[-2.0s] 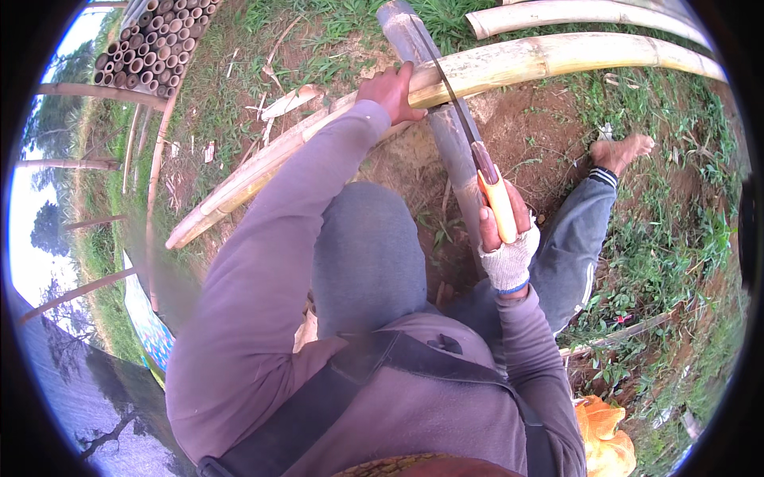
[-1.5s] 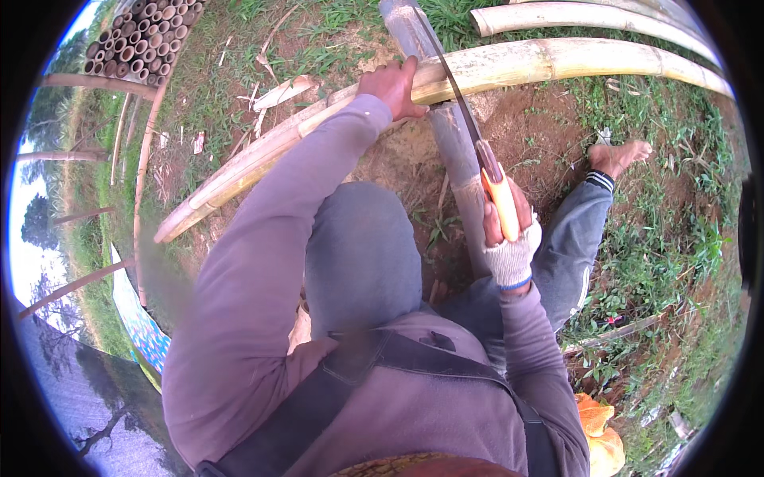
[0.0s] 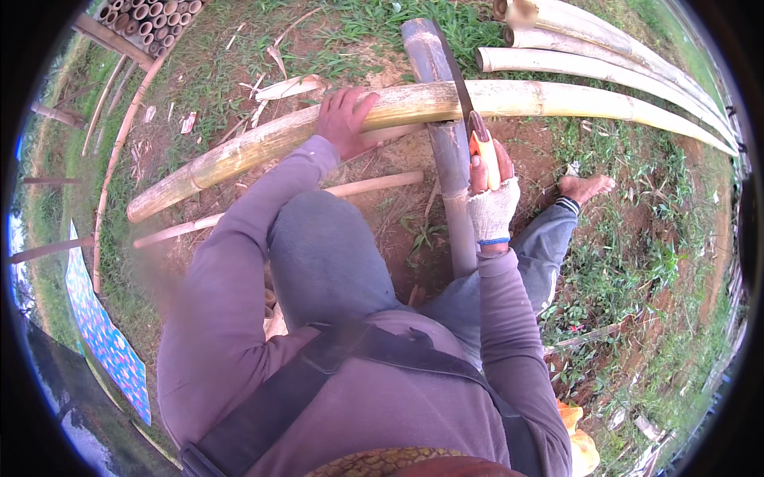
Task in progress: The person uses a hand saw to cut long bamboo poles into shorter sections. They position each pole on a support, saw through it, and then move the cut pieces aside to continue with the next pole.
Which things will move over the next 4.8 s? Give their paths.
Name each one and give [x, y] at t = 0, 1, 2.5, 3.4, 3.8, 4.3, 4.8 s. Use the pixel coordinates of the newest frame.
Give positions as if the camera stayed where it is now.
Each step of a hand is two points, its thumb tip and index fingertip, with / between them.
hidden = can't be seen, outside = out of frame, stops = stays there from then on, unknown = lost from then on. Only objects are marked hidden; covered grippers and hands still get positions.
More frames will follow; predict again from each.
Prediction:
hand saw with orange handle: [474, 117] [486, 198] [428, 101] [444, 148] [458, 211] [456, 200] [454, 200]
long yellow-green bamboo pole: [436, 103] [438, 104] [411, 105] stops
left hand: [377, 142]/[379, 98] [357, 140]/[360, 92] [337, 142]/[331, 97] stops
right hand: [478, 159]/[494, 142] [490, 251]/[504, 229] [439, 150]/[451, 144] [457, 199]/[464, 197] [465, 276]/[471, 268] [459, 263]/[466, 262] [458, 256]/[465, 253]

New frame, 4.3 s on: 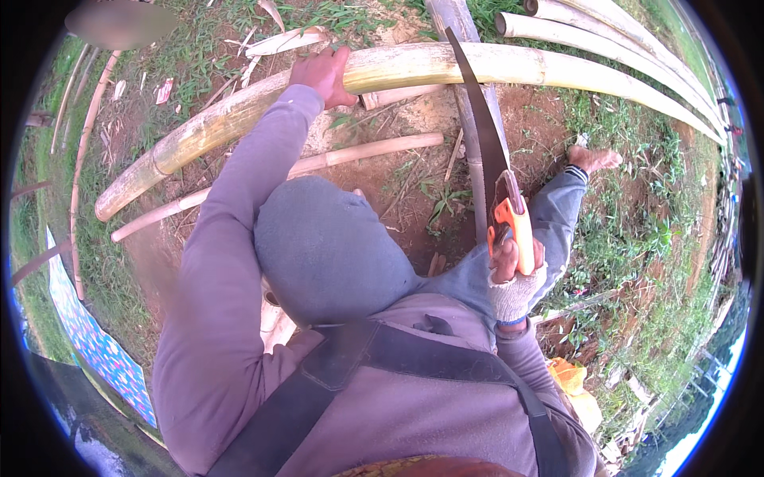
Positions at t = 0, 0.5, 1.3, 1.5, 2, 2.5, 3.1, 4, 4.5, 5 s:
hand saw with orange handle: [499, 169] [500, 169] [477, 52] [488, 123] [478, 84] [471, 56] [475, 79] [472, 54] [470, 57] [468, 65]
right hand: [503, 235]/[508, 234] [505, 229]/[509, 225] [487, 93]/[492, 93] [506, 187]/[506, 181] [493, 143]/[497, 141] [486, 107]/[495, 106] [490, 137]/[499, 135] [475, 82]/[487, 86] [476, 104]/[484, 110] [476, 119]/[483, 115]

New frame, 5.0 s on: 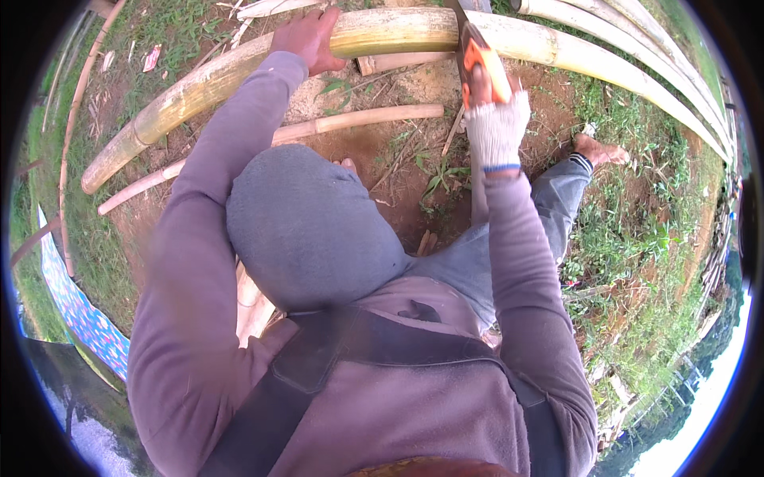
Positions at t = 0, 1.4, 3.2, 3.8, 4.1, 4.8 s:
hand saw with orange handle: [469, 33] [490, 162] [461, 56] [459, 99] stops
long yellow-green bamboo pole: [434, 30] [427, 30] [423, 30] [416, 24] [423, 27] [424, 26]
left hand: [336, 61]/[335, 10] [329, 67]/[324, 15] [334, 68]/[325, 15] [355, 14]/outside [367, 56]/[371, 21] [356, 74]/[362, 38]
right hand: [476, 90]/[483, 86] [497, 213]/[499, 207] [452, 114]/[480, 97] [502, 150]/[507, 150] [501, 150]/[505, 151] [493, 152]/[498, 154]

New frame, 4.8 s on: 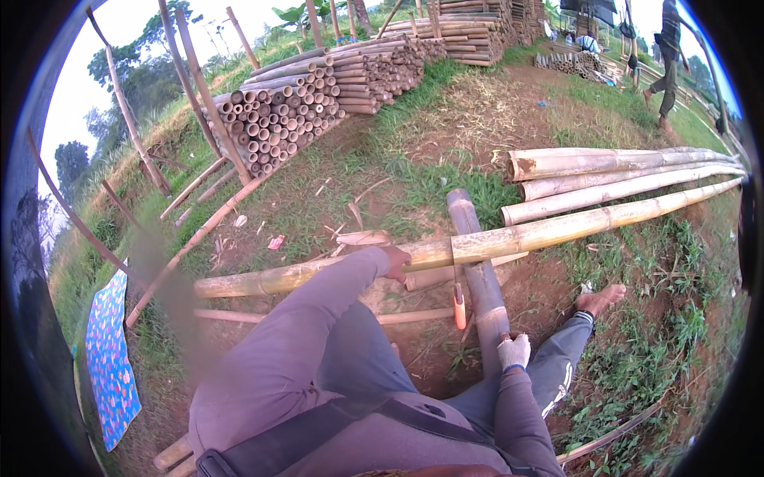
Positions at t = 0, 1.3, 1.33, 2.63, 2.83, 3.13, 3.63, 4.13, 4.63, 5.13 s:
left hand: [403, 284]/[408, 264] [400, 287]/[406, 266] [400, 287]/[406, 266] [400, 284]/[405, 263] [399, 284]/[405, 264] [400, 285]/[406, 264] [400, 285]/[405, 264] [397, 285]/[402, 264] [394, 285]/[400, 266] [385, 250]/[382, 229]

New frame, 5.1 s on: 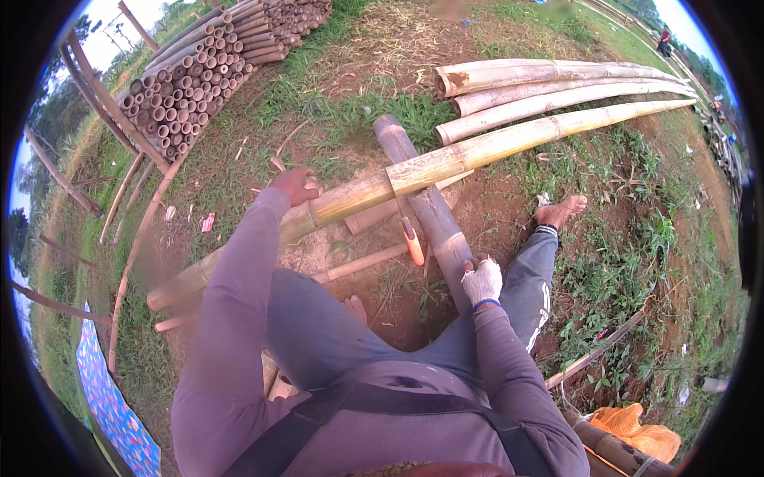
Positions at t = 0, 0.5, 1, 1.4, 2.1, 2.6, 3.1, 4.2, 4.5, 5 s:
hand saw with orange handle: [406, 224] [406, 224] [402, 206] [401, 193] [404, 195] [405, 191] [407, 197] [411, 237] [405, 226] [401, 213]
left hand: [316, 199]/[307, 176] [316, 238]/[308, 193] [320, 235]/[310, 197] [319, 236]/[311, 197] [315, 234]/[311, 197] [318, 234]/[312, 197] [316, 234]/[310, 196] [309, 236]/[305, 199] [311, 236]/[307, 199] [309, 245]/[303, 207]
right hand: [464, 262]/[476, 260] [414, 268]/[427, 254] [409, 229]/[418, 221] [404, 217]/[414, 197] [412, 224]/[420, 219] [412, 221]/[419, 218] [413, 232]/[420, 223] [417, 276]/[421, 270] [411, 258]/[416, 256] [402, 243]/[412, 242]

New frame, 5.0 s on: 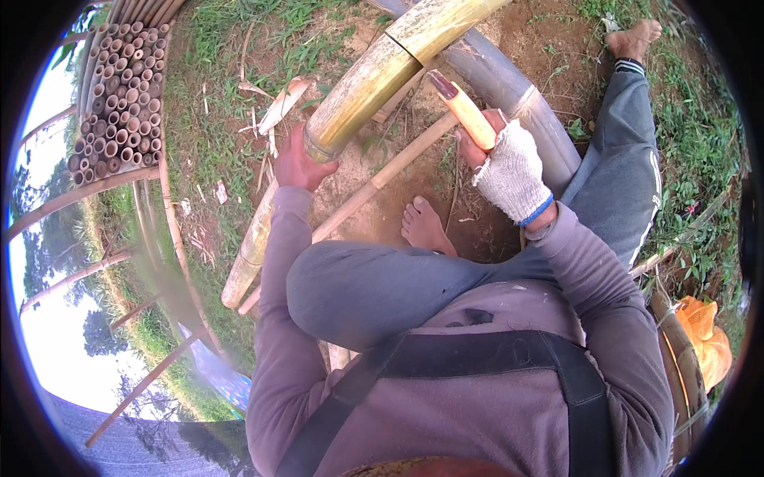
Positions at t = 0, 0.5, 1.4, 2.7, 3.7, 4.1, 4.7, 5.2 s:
hand saw with orange handle: [441, 85] [449, 93] [474, 127] [500, 148] [461, 101] [455, 97] [503, 151] [467, 110]
left hand: [334, 162]/[302, 122] [330, 153]/[299, 116] [333, 151]/[297, 117] [331, 145]/[311, 98] [335, 148]/[307, 106] stops
right hand: [462, 134]/[475, 126] [474, 146]/[483, 129] [499, 190]/[509, 172] [524, 218]/[534, 203] [489, 161]/[497, 150] [485, 156]/[491, 148] [516, 199]/[517, 194] [489, 163]/[495, 154]

